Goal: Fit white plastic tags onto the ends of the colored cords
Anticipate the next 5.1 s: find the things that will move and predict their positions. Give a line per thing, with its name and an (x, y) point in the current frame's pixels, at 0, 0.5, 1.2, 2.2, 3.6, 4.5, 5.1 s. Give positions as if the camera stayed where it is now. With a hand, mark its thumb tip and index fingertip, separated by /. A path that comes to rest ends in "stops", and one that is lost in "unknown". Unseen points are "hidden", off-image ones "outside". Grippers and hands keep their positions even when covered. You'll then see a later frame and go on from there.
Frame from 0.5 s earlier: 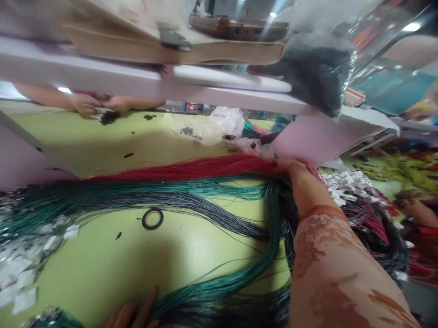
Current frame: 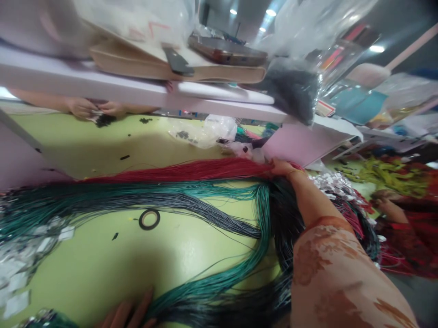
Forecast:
red cord bundle: (212, 169) (209, 173) (212, 188) (228, 222) outside outside outside
black cord bundle: (226, 310) (226, 310) (226, 310) (226, 310) outside (230, 303) hidden
right hand: (271, 172)/(270, 164) (261, 181)/(264, 162) (256, 194)/(246, 187) (256, 204)/(265, 207) outside (196, 252)/(194, 233) (81, 233)/(48, 210)

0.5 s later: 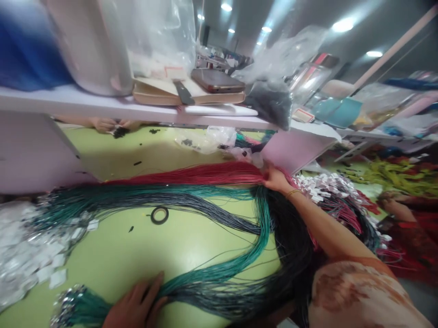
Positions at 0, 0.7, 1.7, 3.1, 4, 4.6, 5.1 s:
red cord bundle: (212, 175) (213, 184) (222, 200) outside (229, 292) (209, 292) (209, 292)
black cord bundle: (222, 299) (222, 299) (222, 299) outside (230, 281) outside outside
left hand: (158, 295)/(162, 277) (199, 261)/(199, 225) (112, 161)/(113, 157) (151, 304)/(140, 257) (179, 259)/(171, 225) (176, 271)/(167, 235) (173, 269)/(167, 233)
right hand: (260, 182)/(262, 165) (253, 191)/(244, 186) (253, 199)/(261, 202) outside/(175, 303) (201, 244)/(199, 228) (106, 224)/(83, 204) (92, 197)/(103, 189)

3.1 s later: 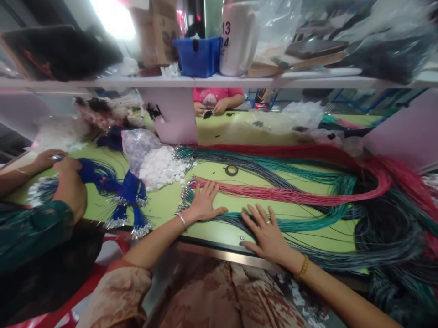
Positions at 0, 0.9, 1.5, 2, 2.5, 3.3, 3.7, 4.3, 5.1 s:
red cord bundle: (291, 196) (295, 197) (281, 196) stops
black cord bundle: (291, 244) (290, 214) (289, 227) stops
clear bag of white tags: (151, 160) (151, 160) (151, 160) (151, 160) (153, 155) (168, 156) (168, 160) (163, 158) (156, 155)
left hand: (226, 208)/(220, 184) (245, 195)/(240, 176) (241, 201)/(237, 180) (240, 199)/(237, 179) (156, 152)/(134, 143) (177, 160)/(179, 155) (175, 163)/(175, 156) unknown
right hand: (244, 240)/(241, 213) (262, 195)/(262, 187) (203, 162)/(194, 148) (195, 147)/(199, 145) (210, 149)/(209, 148) (217, 177)/(216, 176) (219, 177)/(217, 174) (213, 200)/(211, 200) (214, 202)/(212, 202)

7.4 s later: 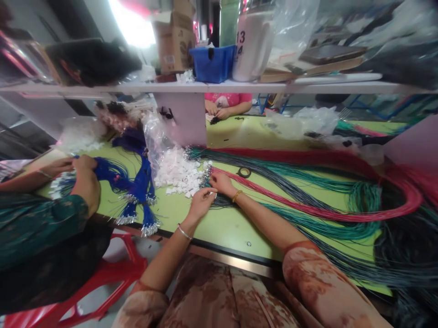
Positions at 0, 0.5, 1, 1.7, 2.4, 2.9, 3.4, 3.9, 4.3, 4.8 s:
right hand: (212, 181)/(213, 182) (214, 173)/(219, 177) (222, 193)/(223, 194) (219, 192)/(222, 198) (220, 177)/(223, 180) (227, 177)/(231, 181) (227, 189)/(228, 192) (226, 191)/(228, 195) (220, 190)/(224, 196) (221, 193)/(223, 197)

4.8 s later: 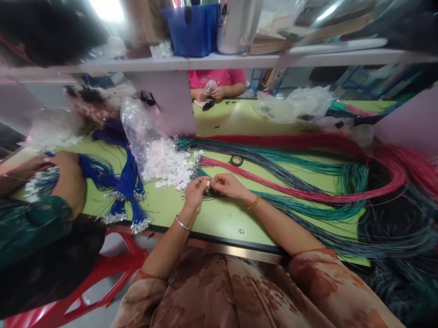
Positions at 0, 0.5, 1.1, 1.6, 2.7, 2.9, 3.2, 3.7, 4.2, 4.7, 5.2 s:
white plastic tag: (207, 183) (208, 184) (204, 198) (201, 210) stops
left hand: (209, 180)/(209, 179) (210, 183)/(211, 182) (221, 221)/(221, 218) (175, 188)/(175, 185) (191, 183)/(190, 182) (191, 182)/(191, 182) (192, 181)/(190, 181) (197, 184)/(195, 182) (194, 188)/(193, 188) (194, 185)/(193, 184) (197, 178)/(197, 177)
right hand: (212, 185)/(214, 188) (213, 184)/(214, 186) (206, 200)/(206, 199) (207, 189)/(207, 191) (201, 189)/(201, 190) (202, 189)/(202, 189) (202, 188)/(202, 188) (200, 187)/(201, 189) (198, 180)/(199, 183) (199, 170)/(202, 173) (206, 181)/(207, 182)

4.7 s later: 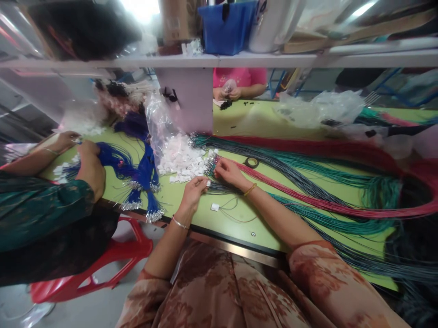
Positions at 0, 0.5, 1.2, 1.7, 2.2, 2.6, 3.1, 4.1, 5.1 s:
white plastic tag: (208, 183) (212, 177) (216, 178) (215, 177) (214, 177) (215, 177) (214, 176) (221, 182) (228, 219)
left hand: (210, 181)/(208, 180) (213, 174)/(213, 174) (221, 175)/(219, 174) (216, 173)/(216, 173) (216, 174)/(216, 173) (217, 174)/(217, 173) (215, 172)/(213, 172) (227, 183)/(226, 184) (190, 173)/(188, 169)
right hand: (215, 168)/(218, 170) (222, 179)/(223, 180) (223, 179)/(225, 184) (225, 160)/(226, 162) (227, 159)/(229, 162) (225, 158)/(227, 161) (224, 173)/(225, 175) (227, 173)/(228, 177) (221, 181)/(221, 183)

